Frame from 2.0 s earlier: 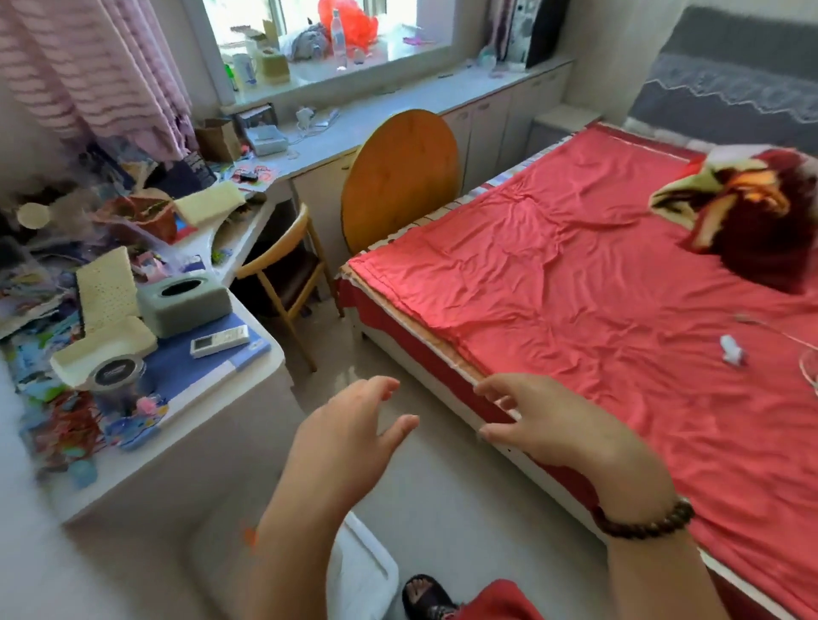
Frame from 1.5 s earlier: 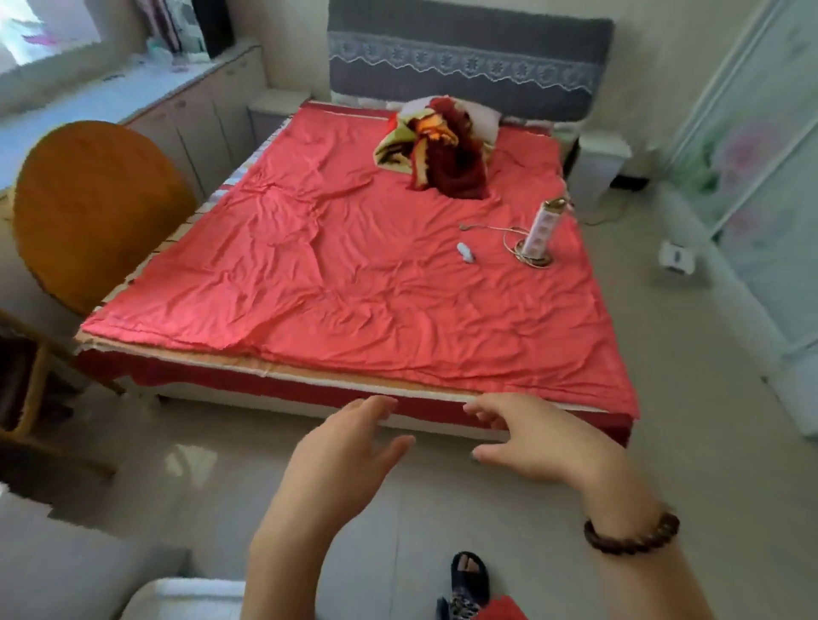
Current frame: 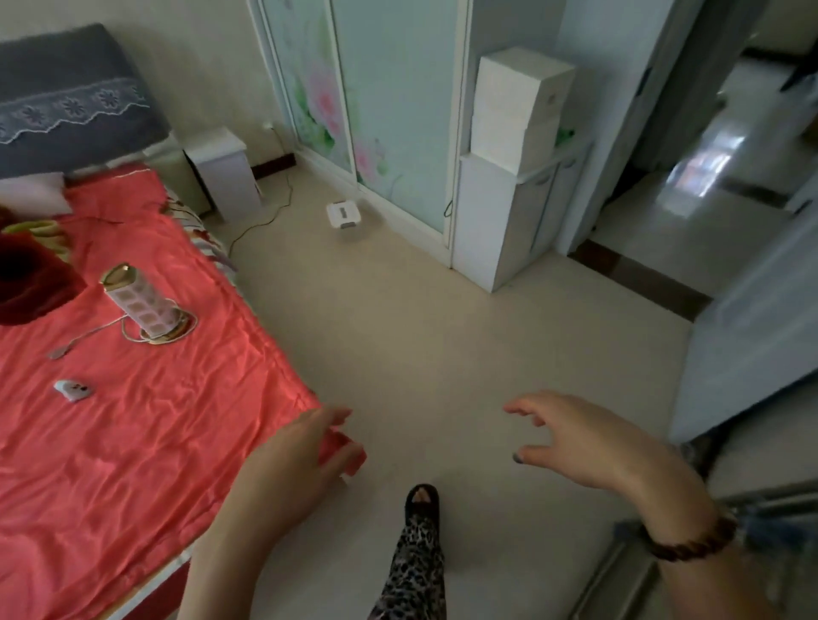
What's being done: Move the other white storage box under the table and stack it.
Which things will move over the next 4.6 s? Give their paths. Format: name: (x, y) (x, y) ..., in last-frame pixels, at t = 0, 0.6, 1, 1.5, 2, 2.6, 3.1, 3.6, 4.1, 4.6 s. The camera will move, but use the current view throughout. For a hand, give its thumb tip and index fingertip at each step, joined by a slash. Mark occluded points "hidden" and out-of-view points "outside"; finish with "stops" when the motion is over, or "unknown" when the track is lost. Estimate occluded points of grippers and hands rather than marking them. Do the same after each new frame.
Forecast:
left hand: (361, 442)/(353, 406) (403, 262)/(398, 248) (385, 217)/(380, 207) (383, 177)/(377, 172) (386, 126)/(378, 123) (354, 103)/(347, 101) (320, 88)/(316, 88) (313, 80)/(309, 80) (315, 71)/(311, 73) (317, 84)/(313, 85)
right hand: (510, 448)/(498, 398) (492, 276)/(491, 254) (466, 225)/(465, 208) (444, 181)/(440, 169) (429, 126)/(422, 118) (390, 101)/(384, 97) (352, 87)/(349, 84) (342, 79)/(340, 77) (343, 71)/(341, 70) (340, 83)/(339, 81)

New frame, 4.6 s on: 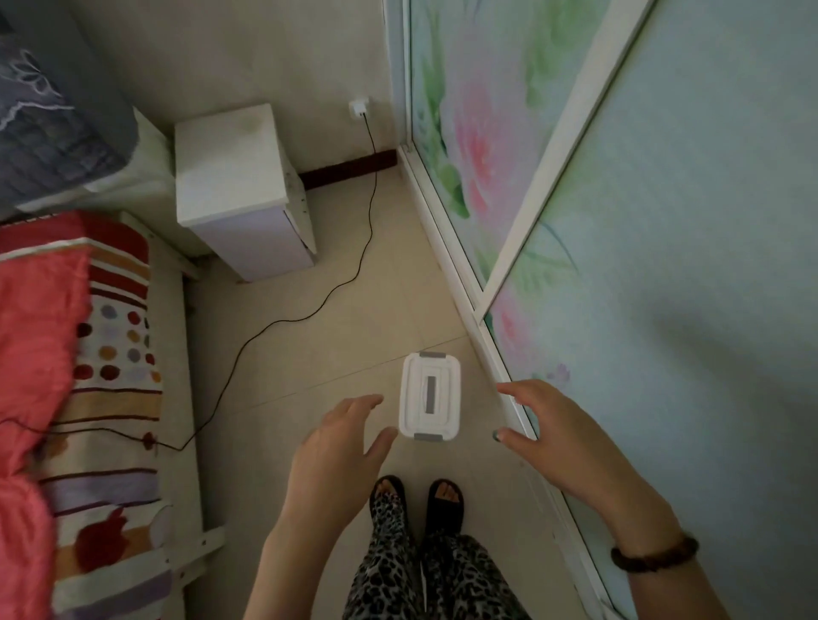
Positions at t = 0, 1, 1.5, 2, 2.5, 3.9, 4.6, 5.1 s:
white storage box with grey handle: (429, 396) (429, 396) (429, 396) (429, 396) (429, 396) (427, 327) (419, 328) (354, 326)
left hand: (395, 424)/(383, 388) (402, 375)/(400, 360) (405, 379)/(399, 360) (411, 386)/(393, 364) (419, 397)/(394, 383) (404, 337)/(369, 307) (383, 347)/(345, 304) (317, 359)/(270, 314)
right hand: (495, 429)/(492, 382) (453, 383)/(459, 360) (450, 376)/(459, 360) (443, 383)/(460, 362) (437, 402)/(459, 384) (442, 343)/(474, 309) (439, 357)/(480, 307) (374, 360)/(406, 302)

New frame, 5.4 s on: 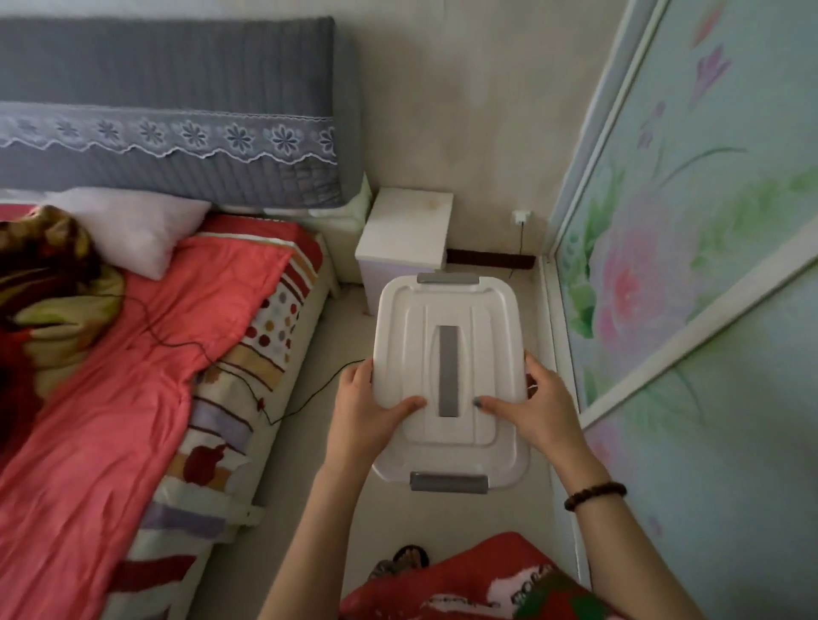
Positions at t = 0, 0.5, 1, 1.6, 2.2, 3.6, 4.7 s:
white storage box with grey handle: (449, 376) (371, 505) outside hidden hidden hidden hidden
left hand: (426, 396)/(381, 355) (356, 544)/(273, 515) outside unknown
right hand: (474, 403)/(498, 360) (413, 514)/(412, 441) outside unknown

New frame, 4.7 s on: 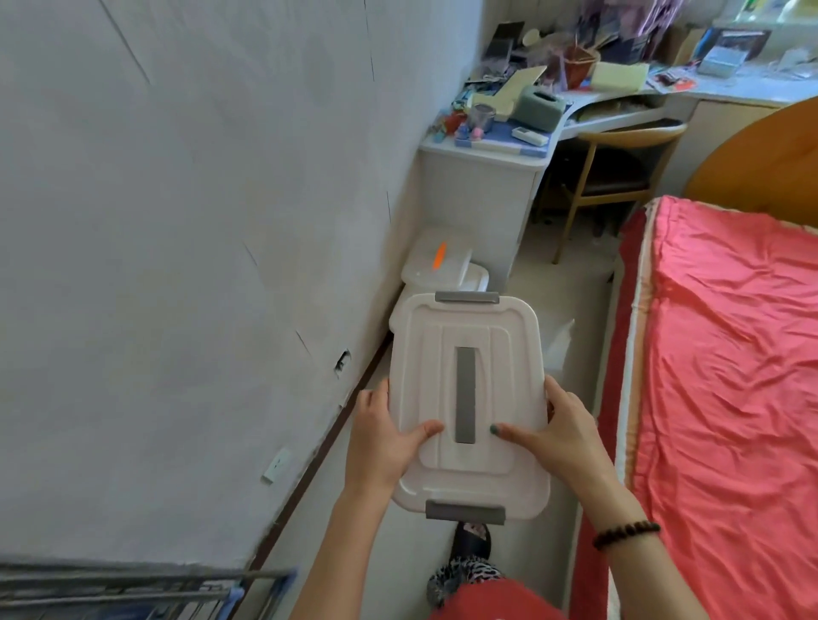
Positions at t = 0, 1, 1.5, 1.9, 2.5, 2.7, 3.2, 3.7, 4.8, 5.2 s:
white storage box with grey handle: (467, 400) (456, 196) (443, 171) (450, 181) (450, 211) (447, 218) stops
left hand: (446, 419)/(397, 376) (441, 194)/(413, 182) (430, 164)/(410, 159) (438, 179)/(416, 172) (440, 207)/(418, 205) (437, 216)/(418, 214) (436, 224)/(418, 222) (433, 221)/(417, 218) (401, 241)/(394, 249) (409, 263)/(405, 266)
right hand: (493, 425)/(521, 380) (468, 199)/(492, 188) (451, 172)/(480, 166) (458, 178)/(483, 176) (462, 211)/(479, 209) (460, 218)/(475, 215) (457, 227)/(473, 226) (455, 228)/(471, 226) (462, 248)/(469, 267) (461, 261)/(460, 277)

